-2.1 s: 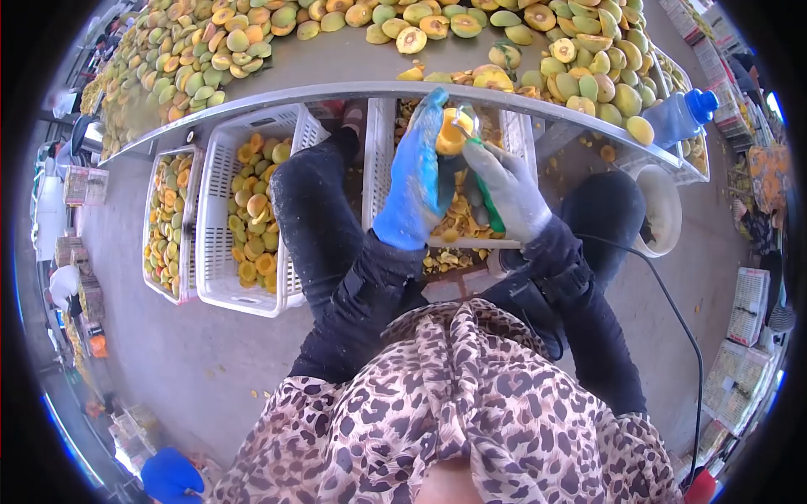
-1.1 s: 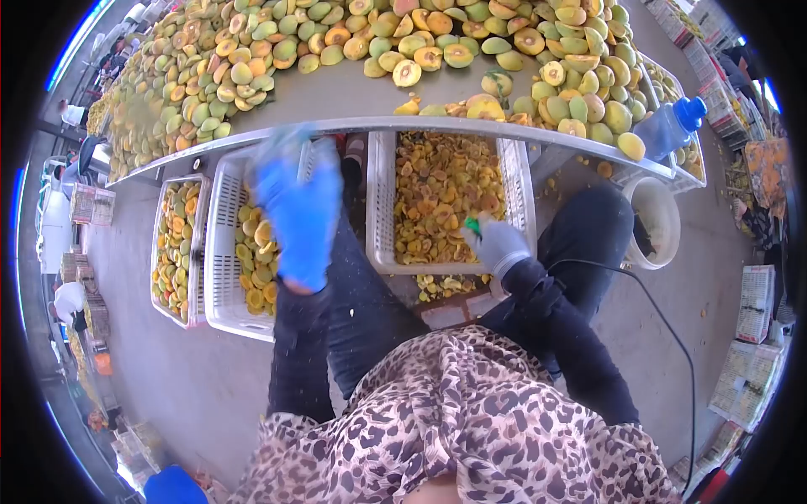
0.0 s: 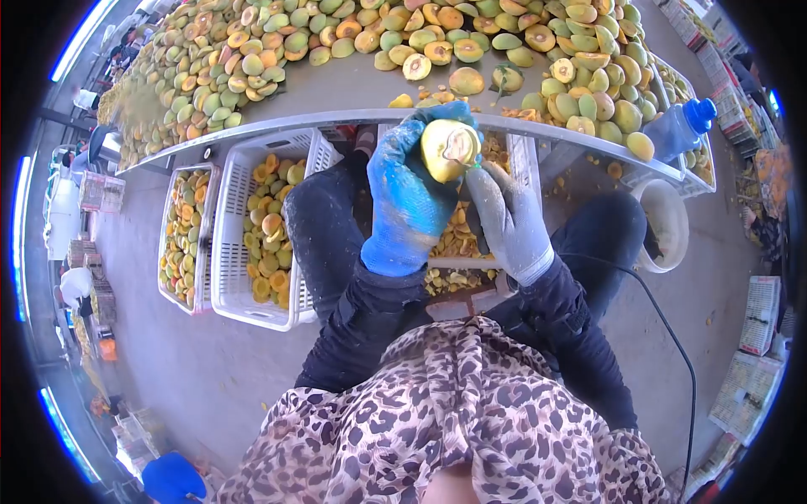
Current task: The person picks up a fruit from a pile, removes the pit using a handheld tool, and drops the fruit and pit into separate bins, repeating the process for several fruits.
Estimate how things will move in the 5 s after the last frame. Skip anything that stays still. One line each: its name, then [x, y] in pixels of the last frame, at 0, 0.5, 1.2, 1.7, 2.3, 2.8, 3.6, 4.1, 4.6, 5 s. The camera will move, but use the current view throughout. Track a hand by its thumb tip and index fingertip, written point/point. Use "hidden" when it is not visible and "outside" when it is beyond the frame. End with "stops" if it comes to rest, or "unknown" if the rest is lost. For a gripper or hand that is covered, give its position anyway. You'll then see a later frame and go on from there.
green-handled pitting tool: [474, 164] [450, 213] [493, 212] [471, 227] [489, 154] [462, 203] [502, 182] [507, 207] [480, 220] [475, 219]
pale yellow-green peach half: [449, 149] [436, 184] [303, 179] hidden hidden hidden hidden hidden hidden hidden
orange peach half: [467, 82] [467, 82] [467, 82] [472, 79] [467, 131] [459, 172] [440, 166] hidden hidden hidden
left hand: [411, 118]/[444, 105] [399, 133]/[452, 149] [298, 164]/[287, 159] [487, 84]/[475, 65] [437, 86]/[477, 88] [429, 120]/[472, 133] [415, 141]/[426, 130] [302, 178]/[296, 164] [439, 95]/[421, 92] [457, 108]/[435, 96]
right hand: [473, 181]/[465, 187] [457, 220]/[452, 239] [485, 216]/[495, 218] [467, 228]/[474, 235] [487, 159]/[484, 173] [471, 202]/[466, 234] [493, 188]/[507, 195] [500, 208]/[516, 216] [475, 224]/[489, 229] [473, 221]/[482, 229]

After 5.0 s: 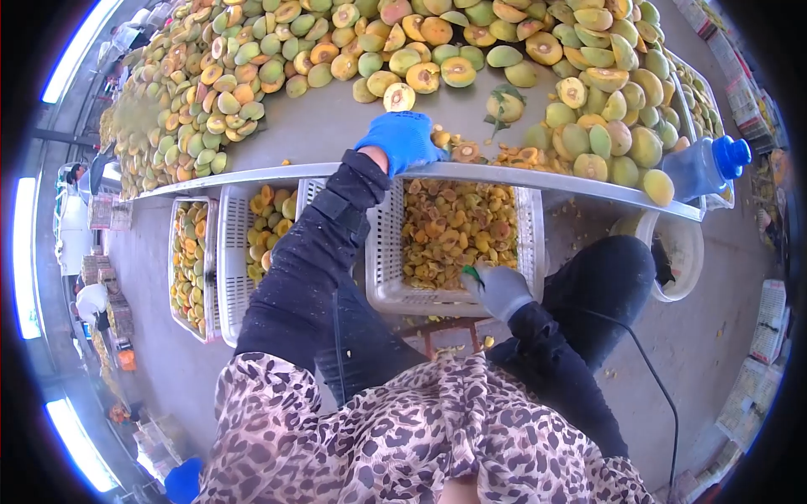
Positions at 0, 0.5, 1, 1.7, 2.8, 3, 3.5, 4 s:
green-handled pitting tool: [469, 271] [466, 235] [439, 278] [427, 332] [484, 272] [452, 272] [466, 249] [445, 288]
small greenish peach half: hidden [415, 174] [423, 257] [406, 322] hidden hidden hidden hidden
pale-faced peach half with pit: [398, 98] [398, 98] [398, 98] [398, 98] [398, 98] [398, 98] [404, 121] [419, 275]
left hand: [444, 154]/[419, 138] [412, 172]/[429, 160] [392, 241]/[414, 223] [382, 270]/[418, 286] [267, 236]/[262, 226] [353, 131]/[342, 104] [415, 112]/[410, 100] [377, 245]/[419, 237]
right hand: [466, 275]/[477, 279] [458, 250]/[461, 260] [436, 291]/[440, 295] [426, 339]/[432, 334] [477, 282]/[494, 285] [449, 278]/[465, 283] [464, 258]/[465, 262] [441, 305]/[434, 300]

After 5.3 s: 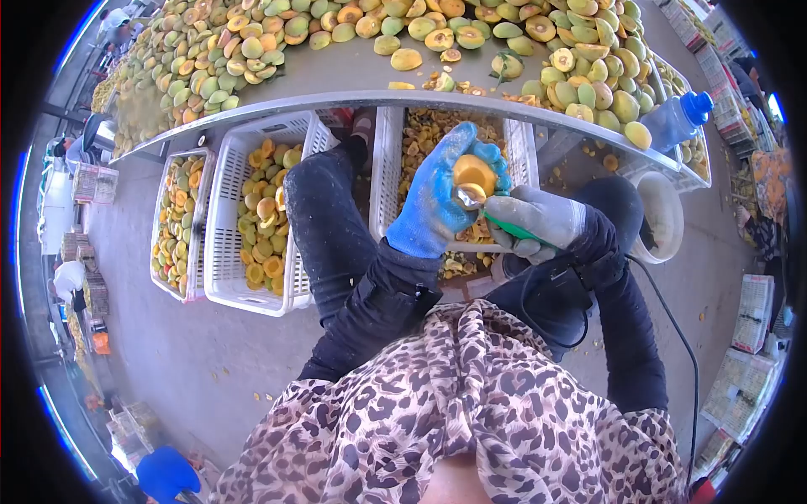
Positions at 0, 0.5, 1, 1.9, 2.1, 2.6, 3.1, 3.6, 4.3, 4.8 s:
green-handled pitting tool: [489, 212] [479, 207] [501, 265] [483, 161] [480, 187] [473, 195] [472, 199] [466, 204] [505, 139] [486, 183]
pale-faced peach half with pit: [473, 179] [462, 176] [376, 148] hidden hidden hidden hidden hidden hidden hidden
peach half with leaf: [507, 66] [507, 66] [507, 66] [507, 66] [507, 66] [507, 66] [507, 66] [508, 65] [487, 114] [481, 149]
handful of peach scraps: [441, 83] [441, 83] [441, 83] [441, 83] [441, 83] [505, 93] [533, 96] hidden hidden hidden
left hand: [450, 130]/[480, 143] [439, 130]/[464, 147] [355, 115]/[371, 124] [349, 198]/[340, 204] [285, 137]/[271, 130] [517, 94]/[499, 83] [540, 109]/[527, 91] [519, 80]/[522, 60] [453, 67]/[485, 75] [447, 74]/[500, 105]
right hand: [490, 205]/[509, 242] [481, 208]/[507, 243] [502, 251]/[517, 287] [475, 157]/[493, 168] [475, 188]/[490, 194] [467, 200]/[481, 202] [470, 204]/[482, 207] [464, 208]/[477, 212] [500, 145]/[496, 149] [494, 171]/[488, 213]

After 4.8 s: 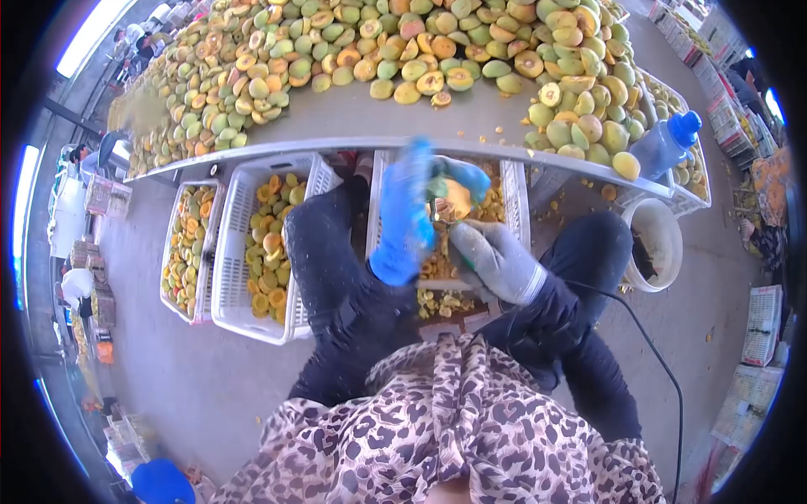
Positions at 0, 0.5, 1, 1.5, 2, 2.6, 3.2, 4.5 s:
green-handled pitting tool: [455, 231] [492, 236] [449, 207] [429, 218] [496, 202] [463, 210] [423, 213] [462, 226]
peach half with leaf: [450, 199] [395, 181] [388, 193] [407, 226] hidden hidden hidden hidden
yellow-skinned peach half: [406, 93] [406, 93] [406, 93] [406, 93] [406, 93] [406, 102] [409, 174] hidden
left hand: [411, 133]/[465, 157] [365, 152]/[390, 148] [352, 171]/[379, 166] [366, 175]/[391, 168] [276, 195]/[260, 183] [418, 81]/[418, 88] [395, 136]/[432, 147] [395, 98]/[386, 80]
right hand: [461, 219]/[459, 258] [498, 219]/[487, 258] [428, 224]/[439, 212] [424, 226]/[447, 222] [490, 204]/[503, 210] [459, 214]/[471, 217] [428, 200]/[428, 226] [458, 230]/[470, 231]

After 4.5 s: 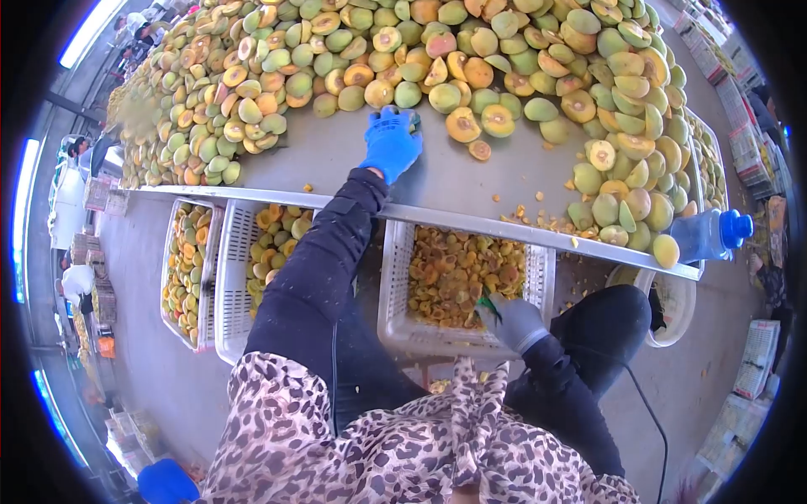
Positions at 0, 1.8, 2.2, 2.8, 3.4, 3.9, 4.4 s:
green-handled pitting tool: [484, 302] [496, 323] [515, 295] [486, 303] [538, 293] [492, 355] [503, 367]
green-skinned peach half: [396, 121] [421, 311] hidden hidden hidden hidden hidden
orange peach half with pit: [463, 125] [463, 125] [463, 125] [469, 116] [517, 268] [484, 372] [492, 377]
left hand: [415, 136]/[405, 111] [393, 278]/[429, 270] [297, 320]/[288, 311] [477, 127]/[449, 103] [509, 261]/[506, 228] [460, 317]/[516, 312] [442, 317]/[518, 324]
right hand: [480, 309]/[492, 307] [486, 333]/[506, 323] [507, 300]/[522, 302] [480, 304]/[492, 307] [537, 307]/[525, 309] [489, 371]/[477, 368] [498, 384]/[481, 375]

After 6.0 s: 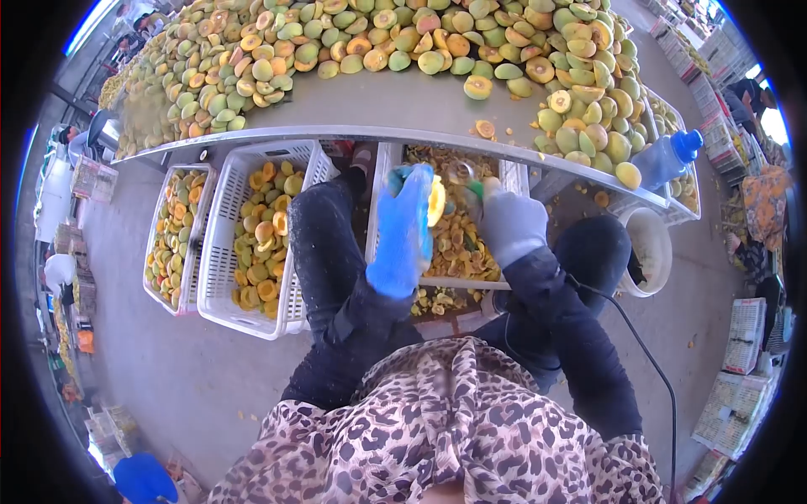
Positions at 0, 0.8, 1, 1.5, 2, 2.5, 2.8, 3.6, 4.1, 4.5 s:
green-handled pitting tool: [474, 188] [472, 229] [476, 218] [474, 191] [470, 225] [473, 253] [471, 262] [461, 225] [487, 242] [456, 233]
green-rimmed peach half with pit: [478, 87] [486, 90] [464, 88] [459, 168] [456, 200] [462, 213] [459, 231] [439, 186] hidden hidden
left hand: [435, 188]/[430, 175] [493, 93]/[482, 79] [467, 77]/[475, 77] [419, 128]/[467, 137] [458, 140]/[485, 185] [461, 144]/[478, 201] [484, 187]/[479, 231] [428, 165]/[427, 142] [281, 186]/[271, 174] [441, 72]/[429, 44]
right hand: [468, 190]/[487, 197] [469, 230]/[480, 234] [475, 223]/[484, 227] [469, 198]/[469, 200] [469, 233]/[469, 246] [470, 242]/[480, 281] [471, 251]/[485, 293] [455, 234]/[473, 230] [480, 244]/[496, 251] [453, 233]/[464, 239]

